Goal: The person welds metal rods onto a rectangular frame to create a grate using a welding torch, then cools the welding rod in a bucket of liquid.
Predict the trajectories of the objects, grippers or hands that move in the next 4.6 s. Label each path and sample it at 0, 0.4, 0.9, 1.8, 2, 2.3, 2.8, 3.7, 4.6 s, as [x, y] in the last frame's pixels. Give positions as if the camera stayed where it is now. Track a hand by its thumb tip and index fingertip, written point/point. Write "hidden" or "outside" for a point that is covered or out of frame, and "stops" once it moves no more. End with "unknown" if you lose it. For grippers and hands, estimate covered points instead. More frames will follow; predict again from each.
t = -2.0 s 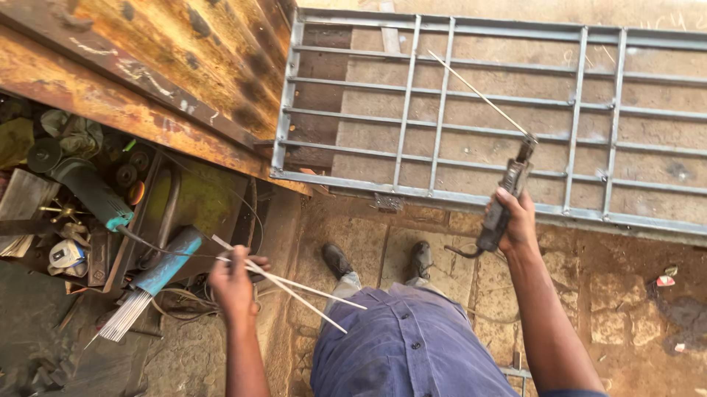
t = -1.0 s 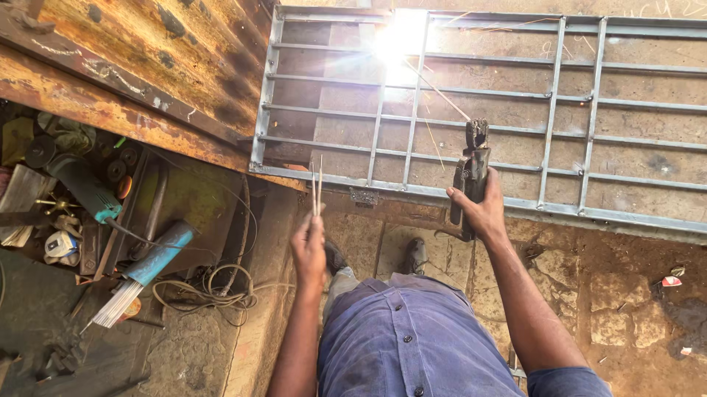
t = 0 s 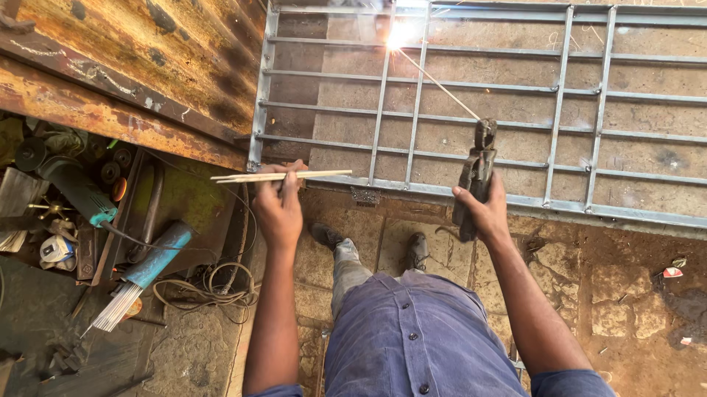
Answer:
black electrode holder with welding rod: [477, 179] [480, 180] [479, 181] [494, 184] [493, 183] [493, 184] [492, 183] [497, 187] [488, 238]
bunch of spare welding rods: [282, 176] [296, 147] [301, 145] stops
left hand: [291, 173]/[289, 171] [303, 147]/[300, 144] [311, 145]/[311, 142] [307, 140]/[306, 138] stops
right hand: [457, 191]/[483, 171] [472, 181]/[477, 174] [476, 179]/[472, 171] [483, 186]/[490, 182] [482, 184]/[489, 178] [477, 187]/[490, 180] [477, 186]/[487, 180] [489, 187]/[493, 179] [471, 254]/[488, 229]

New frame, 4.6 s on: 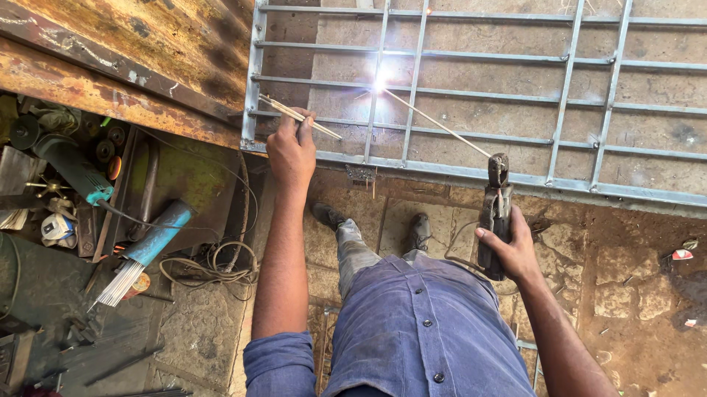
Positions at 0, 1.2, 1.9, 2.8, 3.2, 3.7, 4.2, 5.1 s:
black electrode holder with welding rod: [496, 215] [487, 217] [495, 219] [515, 230] [514, 230] [512, 229] [517, 232] [508, 217]
bunch of spare welding rods: [300, 117] [301, 117] [300, 119] [299, 115] [300, 115] [299, 113] [299, 113] [293, 102]
right hand: [478, 232]/[496, 207] [469, 235]/[487, 210] [489, 223]/[489, 207] [500, 244]/[512, 224] [495, 246]/[516, 219] [493, 247]/[517, 218] [511, 238]/[510, 218] [513, 228]/[507, 206]

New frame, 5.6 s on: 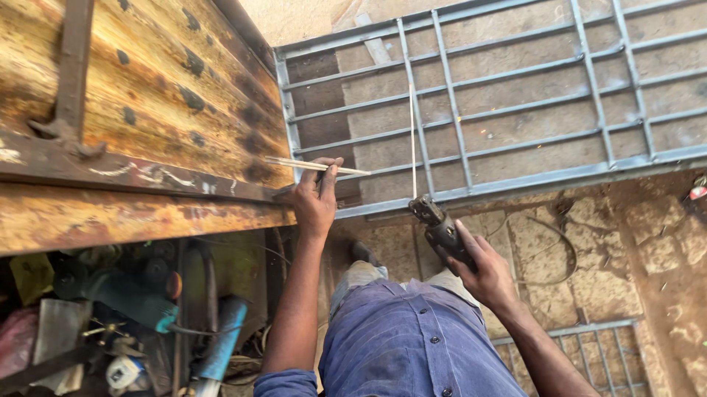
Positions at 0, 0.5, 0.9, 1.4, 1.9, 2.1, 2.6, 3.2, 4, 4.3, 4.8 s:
black electrode holder with welding rod: [442, 232] [411, 226] [405, 222] [407, 221] [409, 221] [407, 219] [407, 218] [429, 209] [428, 210] [434, 208] [423, 212]
bunch of spare welding rods: [317, 167] [333, 162] [333, 158] [333, 153] [333, 152] [332, 152] [331, 151] [332, 154] [332, 151] [333, 149] [334, 141]
left hand: [333, 166]/[333, 160] [344, 162]/[345, 156] [343, 160]/[345, 155] [343, 157]/[343, 152] [343, 156]/[343, 152] [343, 157]/[342, 152] [341, 154]/[341, 151] [342, 157]/[342, 155] [342, 156]/[342, 154] [345, 153]/[345, 151] [345, 147]/[346, 142]
right hand: [450, 261]/[460, 219] [414, 254]/[427, 218] [405, 250]/[422, 214] [410, 252]/[423, 212] [412, 253]/[426, 213] [411, 252]/[425, 212] [411, 251]/[425, 211] [427, 237]/[447, 200] [427, 240]/[448, 202] [426, 240]/[452, 204] [417, 237]/[444, 206]

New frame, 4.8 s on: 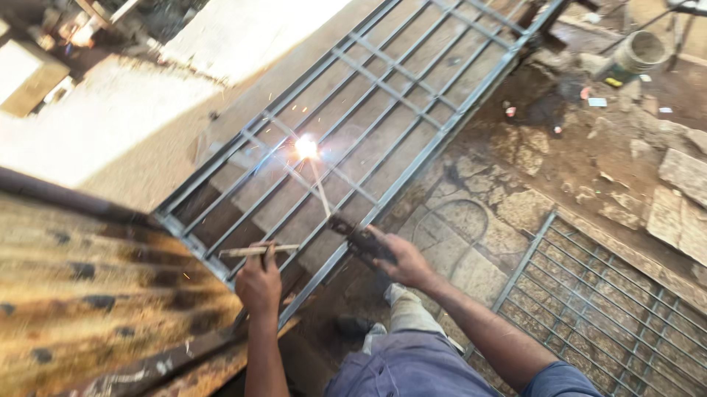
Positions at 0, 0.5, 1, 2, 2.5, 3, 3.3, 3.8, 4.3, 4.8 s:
black electrode holder with welding rod: [362, 241] [358, 237] [361, 238] [377, 302] [370, 290] [369, 293] [368, 292] [369, 293] [369, 293] [370, 282]
bunch of spare welding rods: [260, 250] [259, 243] [258, 237] [240, 227] [250, 222] stops
left hand: [271, 247]/[269, 244] [273, 241]/[270, 237] [268, 238]/[265, 234] [246, 223]/[243, 226] [260, 223]/[256, 224] stops
right hand: [375, 262]/[370, 225] [373, 263]/[369, 225] [375, 260]/[370, 220] [403, 323]/[384, 291] [394, 312]/[376, 282] [392, 314]/[376, 283] [392, 312]/[375, 281] [393, 312]/[375, 283] [394, 310]/[375, 282] [397, 298]/[380, 274]

